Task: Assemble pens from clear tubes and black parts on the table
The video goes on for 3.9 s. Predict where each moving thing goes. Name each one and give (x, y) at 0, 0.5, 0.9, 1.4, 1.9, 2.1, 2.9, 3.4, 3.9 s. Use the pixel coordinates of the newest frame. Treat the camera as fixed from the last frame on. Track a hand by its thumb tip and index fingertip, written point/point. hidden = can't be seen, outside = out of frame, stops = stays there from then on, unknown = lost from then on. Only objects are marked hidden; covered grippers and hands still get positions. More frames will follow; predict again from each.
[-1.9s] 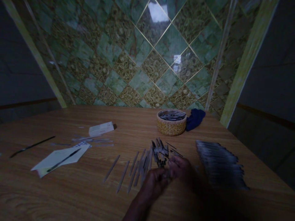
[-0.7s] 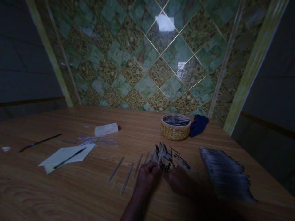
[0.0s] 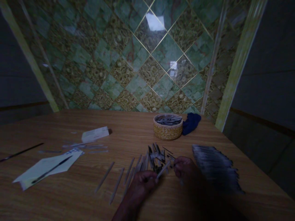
clear pen tube: (162, 171) (165, 173) (165, 174) (152, 170) (152, 168) (150, 168) (153, 169) (153, 170) (154, 166)
thin black ink refill: hidden hidden hidden hidden hidden hidden hidden (169, 152) (174, 155)
left hand: (159, 179)/(160, 183) (160, 181)/(160, 186) (160, 181)/(161, 186) (153, 174)/(152, 177) (152, 172)/(148, 179) (151, 173)/(147, 180) (153, 174)/(149, 182) (154, 171)/(150, 181) (153, 172)/(152, 179)
right hand: (175, 166)/(175, 164) (176, 164)/(174, 164) (175, 164)/(174, 165) (170, 181)/(167, 183) unknown

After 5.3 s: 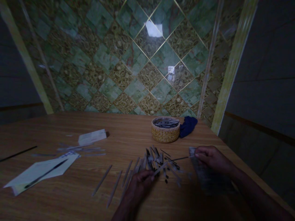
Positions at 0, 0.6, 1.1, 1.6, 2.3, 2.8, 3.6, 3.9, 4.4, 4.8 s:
clear pen tube: (159, 171) (159, 172) (162, 176) (162, 174) (153, 171) (160, 174) (163, 176) stops
thin black ink refill: (182, 158) (183, 159) (183, 164) (165, 172) hidden hidden hidden hidden hidden hidden
small pen tip: hidden hidden hidden hidden (165, 170) (174, 165) (175, 167) (175, 168) (174, 171) (174, 172)
left hand: (156, 176)/(158, 177) (156, 177)/(157, 179) (158, 181)/(159, 184) (159, 180)/(159, 180) (152, 174)/(153, 173) (157, 179)/(157, 180) (159, 182)/(158, 185) (159, 182)/(159, 185) (159, 183)/(158, 187) (159, 183)/(158, 189)
right hand: (195, 155)/(200, 161) (196, 156)/(202, 162) (195, 158)/(200, 163) (174, 165)/(171, 167) (170, 177)/(168, 179) (174, 170)/(175, 166) (174, 170)/(174, 167) (174, 170)/(174, 167) (174, 172)/(173, 171) (173, 172)/(175, 175)

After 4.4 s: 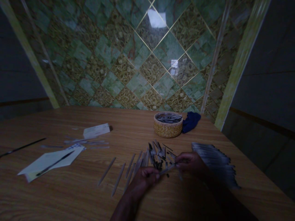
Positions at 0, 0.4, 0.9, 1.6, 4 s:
clear pen tube: (165, 171) (165, 171) (165, 170) (166, 170) (155, 163)
left hand: (161, 176)/(160, 179) (161, 176)/(160, 181) (160, 175)/(159, 180) (161, 174)/(160, 179) (155, 166)/(153, 172)
right hand: (176, 166)/(175, 165) (175, 166)/(177, 168) (177, 163)/(178, 166) (175, 161)/(179, 169) (167, 168)/(168, 172)

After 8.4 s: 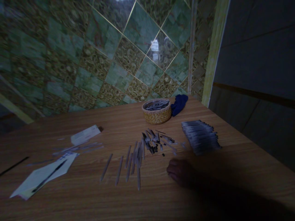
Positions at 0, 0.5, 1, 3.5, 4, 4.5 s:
clear pen tube: (139, 177) (139, 177) hidden (145, 157) (147, 156) (148, 159)
right hand: (170, 174)/(171, 177) (170, 176)/(171, 180) (171, 177)/(171, 183) unknown

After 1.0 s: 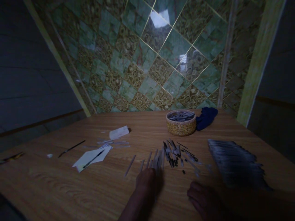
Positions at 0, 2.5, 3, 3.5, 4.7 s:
left hand: (158, 178)/(156, 181) (167, 159)/(166, 162) (169, 161)/(167, 163) (171, 163)/(169, 165) (171, 165)/(169, 166)

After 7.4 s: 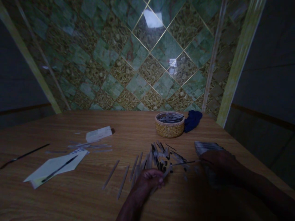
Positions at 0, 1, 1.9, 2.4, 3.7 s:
clear pen tube: (162, 178) (168, 185) (172, 189) (158, 177) (163, 178)
thin black ink refill: (185, 163) (189, 172) (176, 184) hidden hidden
left hand: (165, 179)/(165, 178) (169, 189)/(169, 189) (172, 193)/(172, 191) (161, 174)/(161, 173) (164, 180)/(164, 179)
right hand: (206, 160)/(206, 167) (211, 164)/(209, 171) (188, 177)/(186, 182) (174, 170)/(172, 172) (171, 161)/(171, 160)

